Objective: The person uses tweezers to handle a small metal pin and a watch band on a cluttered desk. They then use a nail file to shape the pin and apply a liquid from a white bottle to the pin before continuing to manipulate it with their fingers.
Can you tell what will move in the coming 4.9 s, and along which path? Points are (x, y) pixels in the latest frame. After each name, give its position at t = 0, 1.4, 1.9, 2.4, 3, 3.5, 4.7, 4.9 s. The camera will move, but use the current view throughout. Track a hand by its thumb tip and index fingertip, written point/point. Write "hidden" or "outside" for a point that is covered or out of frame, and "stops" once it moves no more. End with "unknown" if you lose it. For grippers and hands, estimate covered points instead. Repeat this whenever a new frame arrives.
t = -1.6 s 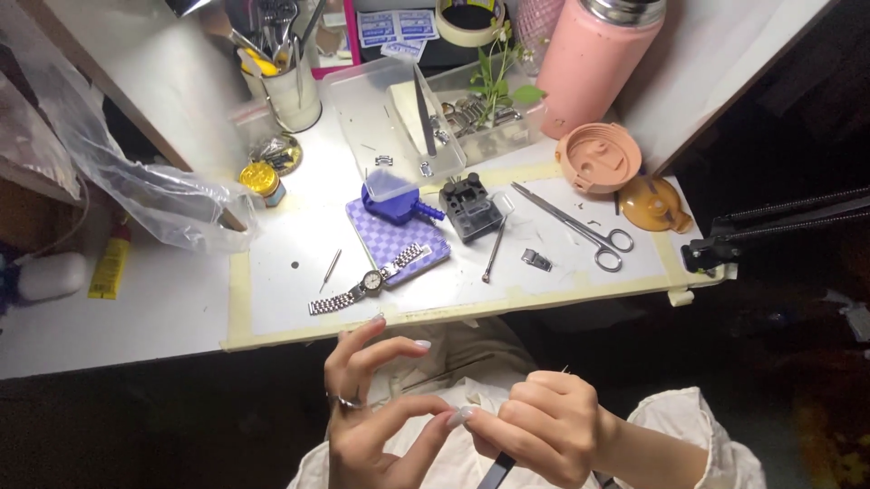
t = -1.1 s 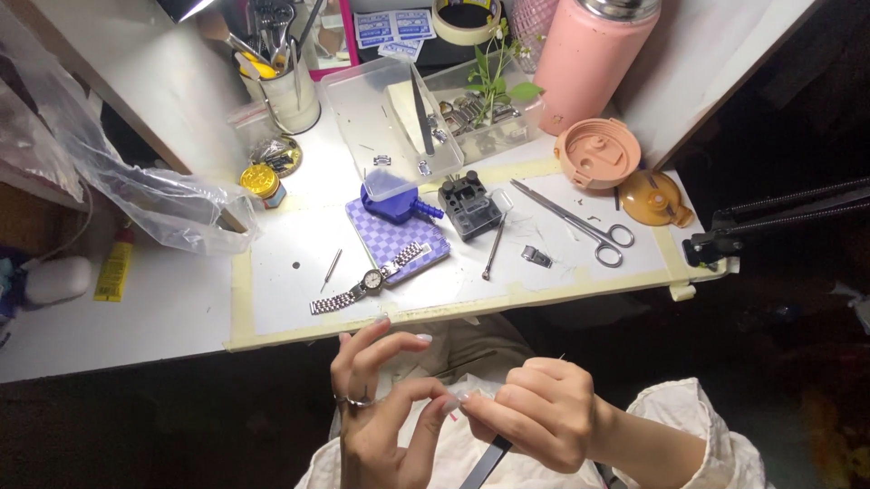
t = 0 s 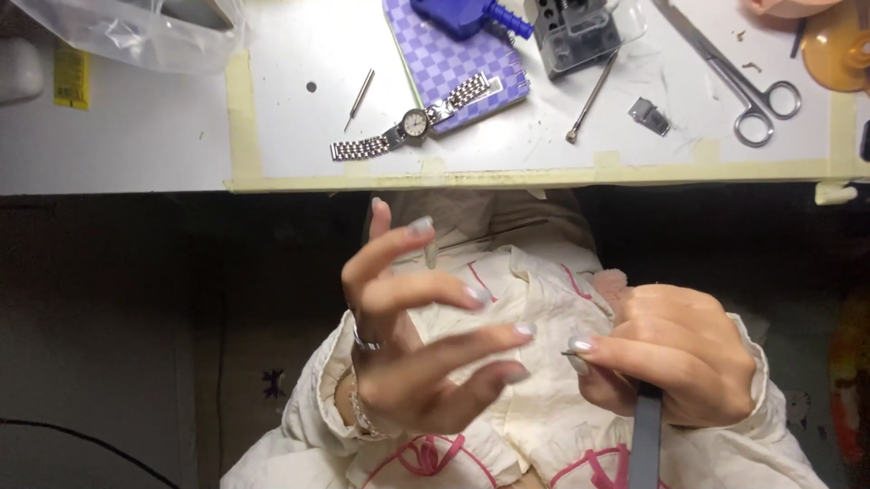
black tweezers: (647, 428) (614, 440) (614, 432) (650, 397) (628, 390) (612, 433) (614, 453) (615, 455)
small metal pin: (570, 353) hidden (549, 375) (555, 349) (562, 322) (554, 349) hidden hidden
left hand: (523, 374)/(524, 338) (546, 380)/(536, 368) (537, 378)/(536, 377) (547, 396)/(566, 355) (535, 380)/(549, 325) (552, 359)/(546, 344) (563, 423)/(551, 408) (558, 428)/(548, 401)
right hand: (576, 366)/(583, 336) (564, 388)/(568, 354) (560, 378)/(561, 363) (573, 348)/(587, 341) (568, 331)/(578, 312) (568, 365)/(577, 337) (561, 405)/(565, 382) (566, 401)/(566, 380)

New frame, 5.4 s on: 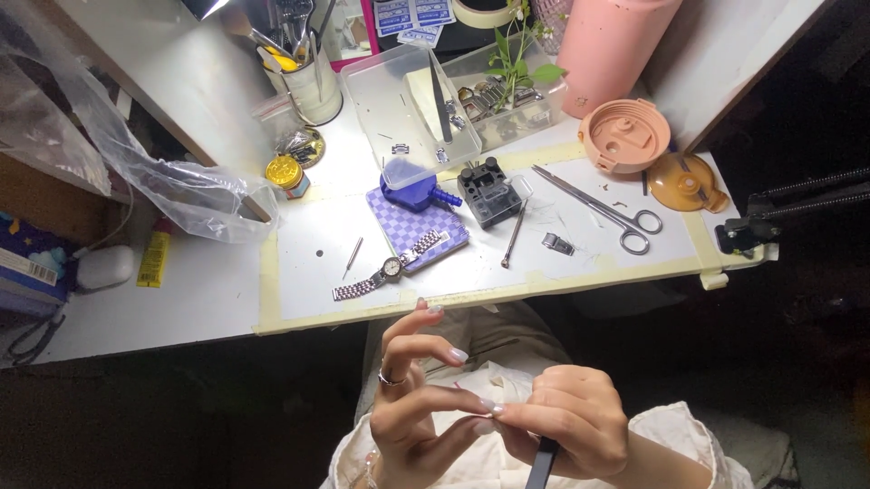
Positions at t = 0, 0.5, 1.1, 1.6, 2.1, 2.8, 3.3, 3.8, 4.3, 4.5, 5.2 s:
black tweezers: (542, 462) (543, 463) (554, 454) (556, 454) (560, 452) (568, 433) (594, 386) (565, 406) (580, 403) (590, 391) (552, 379)
small metal pin: hidden hidden hidden hidden hidden hidden (527, 357) (507, 370) hidden hidden hidden
left hand: (489, 419)/(486, 408) (494, 427)/(482, 400) (499, 449)/(497, 409) (489, 450)/(490, 415) (496, 446)/(491, 416) (492, 435)/(484, 439) (413, 397)/(426, 400) (467, 356)/(473, 347) (460, 363)/(477, 353) (440, 369)/(463, 357) (225, 174)/(223, 155)
right hand: (496, 421)/(500, 406) (498, 426)/(502, 408) (513, 412)/(510, 395) (514, 412)/(515, 399) (513, 408)/(515, 399) (507, 424)/(512, 421) (533, 360)/(541, 353) (511, 373)/(518, 359) (528, 382)/(533, 375) (535, 370)/(543, 361) (512, 363)/(514, 363)

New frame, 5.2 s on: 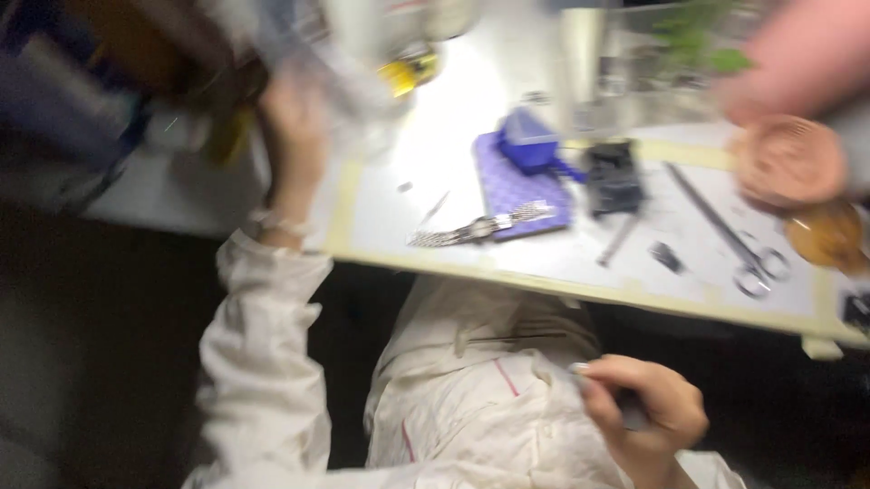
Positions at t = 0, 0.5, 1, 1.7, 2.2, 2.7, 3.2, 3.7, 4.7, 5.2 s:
black tweezers: (629, 406) (594, 434) (594, 445) (596, 437) (594, 440) (600, 443) (600, 440) (603, 441) (566, 265) (564, 259)
white plastic squeeze bottle: hidden hidden hidden (311, 153) (314, 173) (314, 173) (316, 173) (320, 178) hidden hidden
left hand: (310, 71)/(312, 48) (285, 79)/(289, 78) (265, 80)/(288, 104) (294, 114)/(288, 89) (272, 111)/(294, 110) (286, 130)/(282, 107) (303, 121)/(292, 104) (295, 129)/(313, 122) unknown
right hand: (586, 375)/(587, 375) (547, 405)/(554, 408) (546, 416)/(549, 414) (550, 409)/(554, 408) (547, 411)/(552, 412) (551, 414)/(557, 415) (549, 412)/(557, 412) (554, 413)/(560, 410) (554, 254)/(551, 251) (550, 251)/(554, 253)

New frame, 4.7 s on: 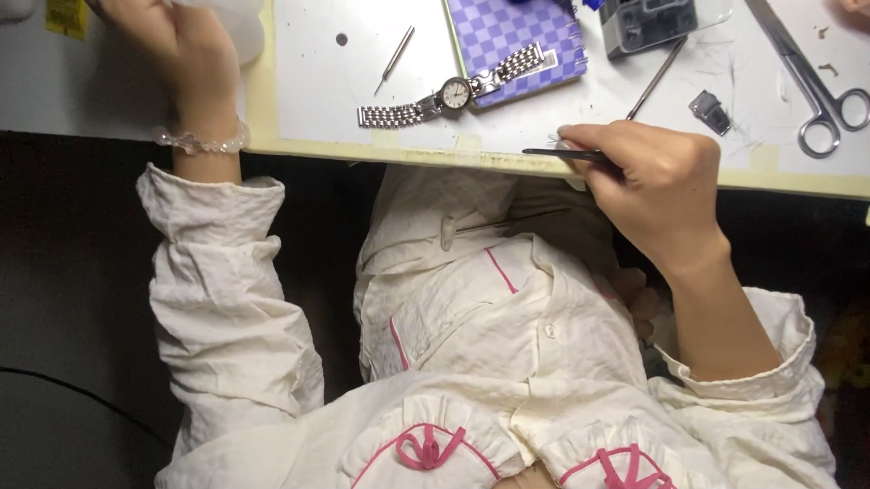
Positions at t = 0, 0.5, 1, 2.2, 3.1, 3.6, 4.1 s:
black tweezers: (587, 156) (585, 148) (625, 113) (655, 101) stops
white plastic squeeze bottle: hidden hidden hidden (503, 358) (494, 402) (500, 418) (501, 390)
small metal pin: (555, 140) (548, 138) (555, 161) stops
right hand: (572, 140)/(567, 137) (566, 137)/(572, 139) (641, 113)/(627, 102) (521, 393)/(569, 373) (512, 410)/(554, 405) (527, 445)/(565, 421) (518, 430)/(567, 406)

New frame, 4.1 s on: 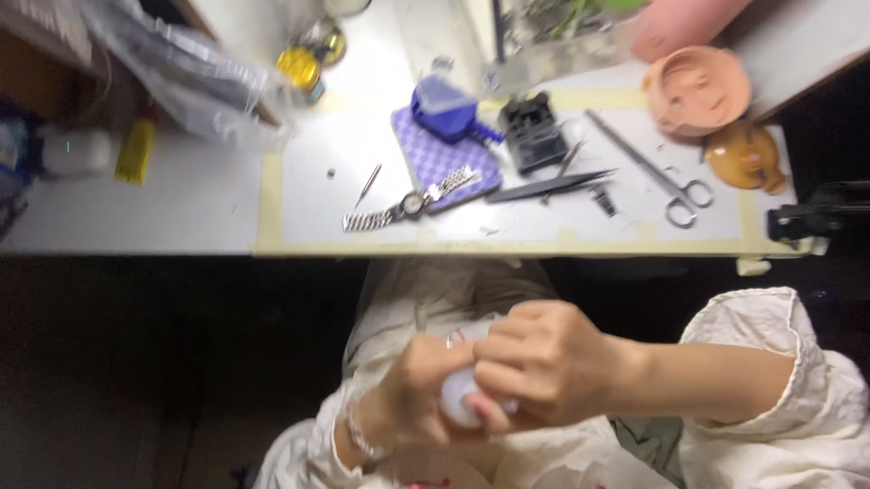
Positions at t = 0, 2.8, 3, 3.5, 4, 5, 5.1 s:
white plastic squeeze bottle: (466, 397) (303, 189) stops
left hand: (496, 397)/(486, 384) (484, 283)/(474, 245) (512, 274)/(486, 212) (516, 279)/(493, 214) (505, 278)/(479, 213) (489, 276)/(465, 225) (488, 278)/(466, 228)
right hand: (472, 400)/(511, 387) (511, 225)/(508, 210) (513, 241)/(512, 225) (509, 239)/(508, 223) (505, 240)/(507, 222) (499, 233)/(503, 218) (505, 228)/(510, 213)

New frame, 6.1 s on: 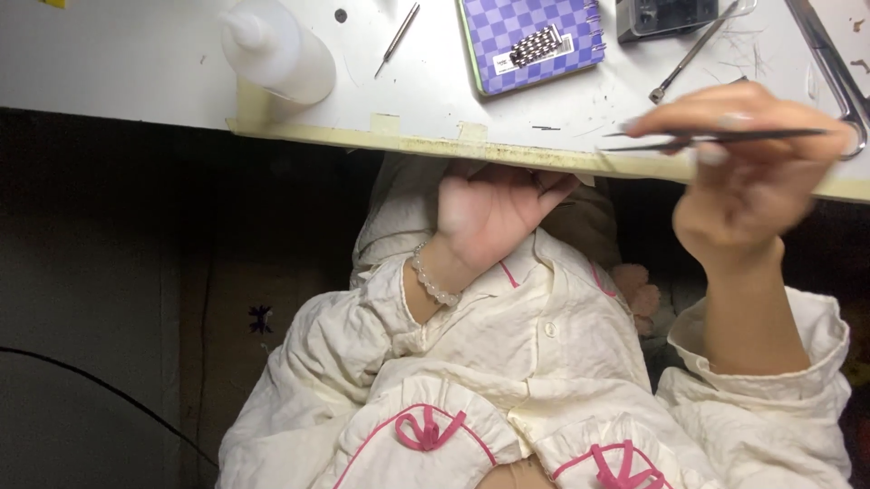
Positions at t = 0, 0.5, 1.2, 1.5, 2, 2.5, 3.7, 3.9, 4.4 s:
black tweezers: (720, 136) (699, 142) (677, 141) (697, 147) (664, 101) (666, 128) (569, 100) stops
small metal pin: (540, 126) (540, 126) (540, 126) (540, 126) (538, 110) hidden (485, 281) (484, 286) (503, 288)
left hand: (482, 141)/(536, 116) (481, 137)/(545, 114) (480, 134)/(540, 110) (483, 131)/(544, 108) (482, 134)/(547, 108) (486, 125)/(553, 109) (378, 177)/(569, 138) (377, 182)/(568, 140) (404, 179)/(587, 143)
right hand: (713, 147)/(731, 120) (619, 131)/(632, 119) (605, 129)/(615, 127) (614, 134)/(630, 123) (584, 105)/(599, 93) (588, 128)/(605, 119) (556, 313)/(557, 302) (549, 297)/(540, 300) (561, 292)/(556, 284)

